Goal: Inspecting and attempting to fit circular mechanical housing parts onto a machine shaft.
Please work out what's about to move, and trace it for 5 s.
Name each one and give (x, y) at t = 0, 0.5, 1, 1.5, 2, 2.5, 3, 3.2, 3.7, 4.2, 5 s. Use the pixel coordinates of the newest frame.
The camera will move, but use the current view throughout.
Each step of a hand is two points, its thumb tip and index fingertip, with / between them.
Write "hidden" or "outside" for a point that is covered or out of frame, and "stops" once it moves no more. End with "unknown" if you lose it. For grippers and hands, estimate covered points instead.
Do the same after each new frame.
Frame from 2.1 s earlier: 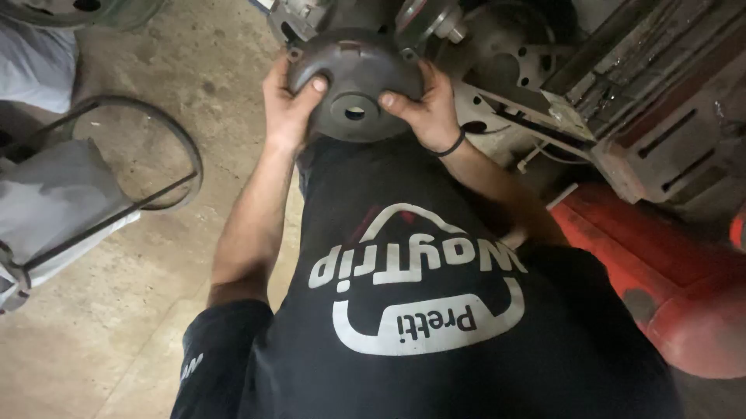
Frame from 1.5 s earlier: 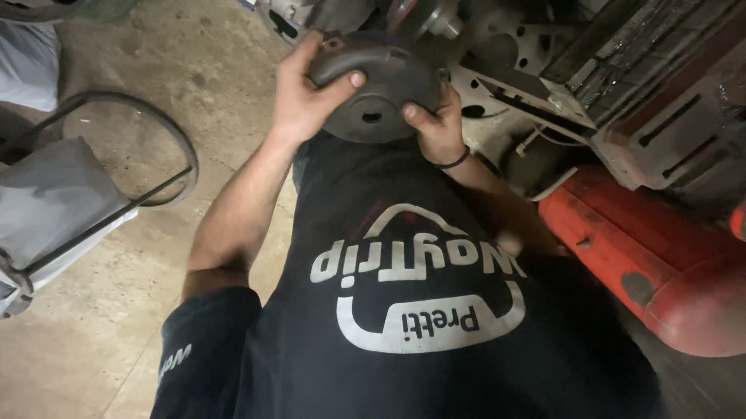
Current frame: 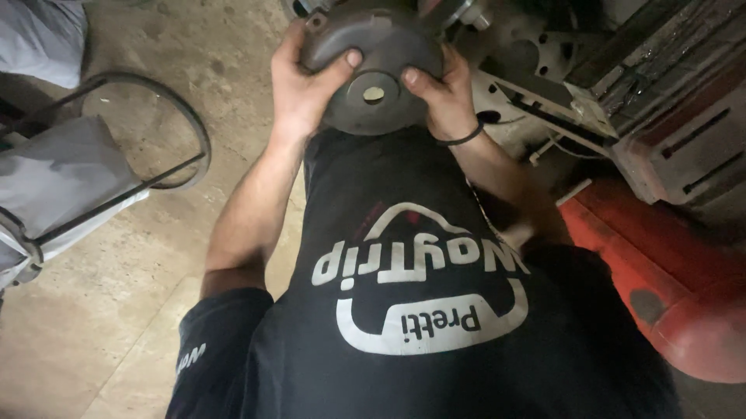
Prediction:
round dark metal housing cover: (373, 68) (439, 80) (389, 80) (444, 82) (392, 77) (423, 75) (451, 71) (432, 92) (416, 109) (441, 84) (436, 108)
left hand: (354, 57)/(334, 32) (435, 58)/(416, 15) (375, 64)/(355, 26) (440, 63)/(427, 9) (330, 50)/(343, 19) (342, 23)/(380, 9) (375, 6)/outside (364, 45)/(392, 27) (381, 99)/(381, 99) (400, 120)/(402, 38) (413, 134)/(408, 65)
right hand: (409, 77)/(409, 46) (478, 83)/(476, 59) (428, 72)/(418, 51) (492, 71)/(476, 54) (439, 70)/(425, 51) (480, 72)/(475, 59) (507, 72)/(502, 46) (469, 118)/(481, 72) (452, 128)/(444, 77) (491, 34)/(473, 21) (495, 80)/(482, 57)

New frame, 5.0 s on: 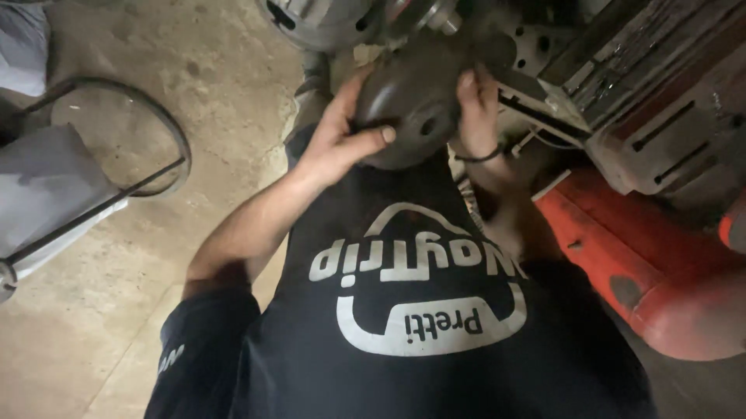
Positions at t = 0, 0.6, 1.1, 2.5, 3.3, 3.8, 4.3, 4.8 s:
round dark metal housing cover: (410, 107) (413, 85) (409, 91) (349, 91) (347, 70) (391, 83) (389, 83) (344, 76)
left hand: (387, 136)/(379, 66) (398, 81)/(389, 41) (396, 106)/(395, 73) (332, 94)/(330, 47) (326, 57)/(312, 20) (390, 72)/(377, 26) (387, 64)/(376, 14) (326, 57)/(304, 10)
right hand: (468, 77)/(455, 53) (466, 82)/(476, 48) (451, 109)/(457, 66) (377, 110)/(380, 73) (386, 81)/(391, 43) (432, 106)/(434, 66) (433, 94)/(429, 60) (392, 78)/(383, 39)

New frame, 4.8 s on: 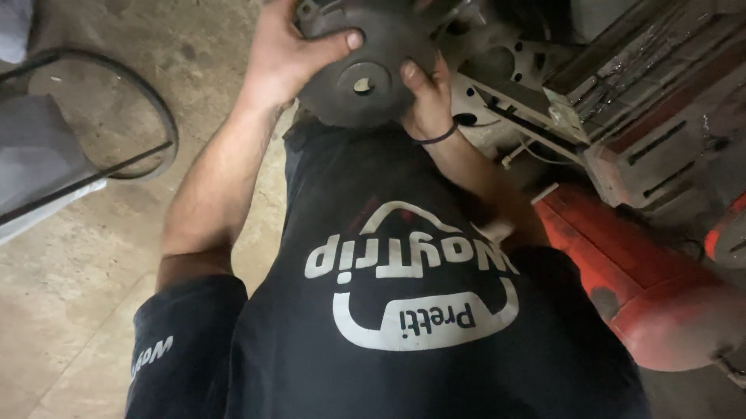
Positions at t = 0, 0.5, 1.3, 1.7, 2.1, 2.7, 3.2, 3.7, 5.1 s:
round dark metal housing cover: (366, 64) (394, 83) (370, 69) (414, 54) (388, 64) (357, 90) (340, 104) (418, 67) (469, 32)
left hand: (354, 40)/outside (350, 80)/(339, 38) (300, 64)/(308, 26) (342, 52)/(354, 26) (332, 87)/(341, 60) (302, 122)/(303, 84) (257, 78)/(305, 60) (342, 24)/(393, 21) outside
right hand: (412, 71)/(405, 33) (447, 87)/(436, 57) (423, 77)/(416, 28) (457, 111)/(457, 57) (443, 101)/(437, 54) (393, 158)/(410, 85) (400, 140)/(405, 135) (466, 106)/(495, 57) (544, 79)/(549, 32)

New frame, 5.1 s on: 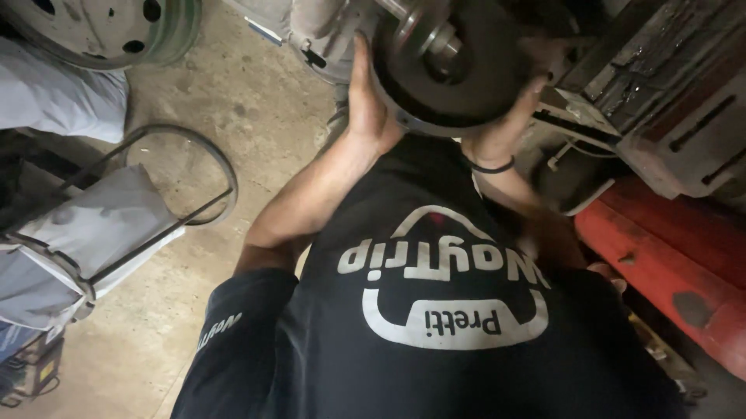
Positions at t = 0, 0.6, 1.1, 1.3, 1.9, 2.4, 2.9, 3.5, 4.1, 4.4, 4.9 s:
round dark metal housing cover: (452, 61) (433, 74) (461, 61) (463, 58) (449, 58) (436, 64) (459, 75) (463, 70) (437, 62) (443, 59) (434, 128)
left hand: (358, 39)/(419, 23) (351, 36)/(405, 12) (372, 47)/(430, 28) (376, 35)/(439, 22) (367, 16)/(421, 7) (363, 15)/(403, 4) (389, 30)/(438, 30) (402, 29)/(438, 39) (358, 11)/(392, 4) outside/(419, 1) (377, 72)/(407, 78)
right hand: (534, 89)/(533, 44) (494, 115)/(496, 78) (533, 76)/(543, 36) (518, 89)/(564, 57) (493, 102)/(519, 71) (477, 112)/(495, 76) (467, 121)/(530, 92) (455, 115)/(542, 90) (458, 107)/(495, 85) (455, 126)/(507, 95) (477, 158)/(463, 140)

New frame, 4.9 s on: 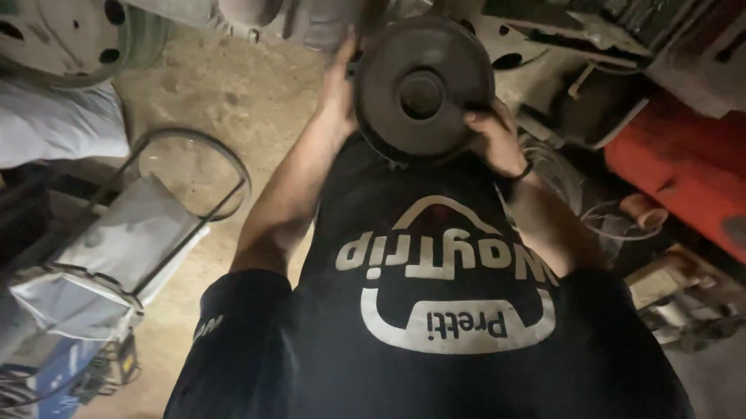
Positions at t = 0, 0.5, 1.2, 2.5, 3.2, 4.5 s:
round dark metal housing cover: (422, 91) (427, 69) (429, 24) (398, 49) (428, 46) (446, 35)
left hand: (346, 39)/(383, 37) (346, 115)/(353, 49) (339, 57)/(381, 16) (294, 54)/(327, 16) (330, 61)/(385, 34) (344, 36)/(395, 18)
right hand: (475, 117)/(458, 98) (494, 87)/(468, 56) (505, 41)/outside (441, 93)/(416, 69) (478, 78)/(491, 29) outside

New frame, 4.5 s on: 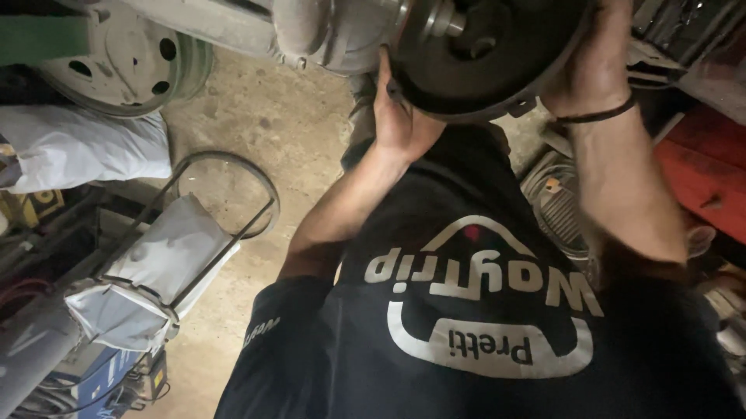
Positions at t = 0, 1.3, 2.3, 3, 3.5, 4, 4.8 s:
round dark metal housing cover: (485, 44) (440, 64) (473, 45) (467, 57) (451, 55) (446, 63) (479, 48)
left hand: (385, 52)/(434, 33) (354, 23)/(386, 11) (390, 24)/(427, 13) (374, 19)/(410, 15) (355, 1)/(396, 3) (356, 23)/(392, 14) (407, 40)/(434, 30)
right hand: outside (534, 83)/(510, 72) (571, 50)/(550, 35) (550, 73)/(522, 35) (510, 106)/(493, 63) (493, 113)/(468, 79) (532, 81)/(529, 44)

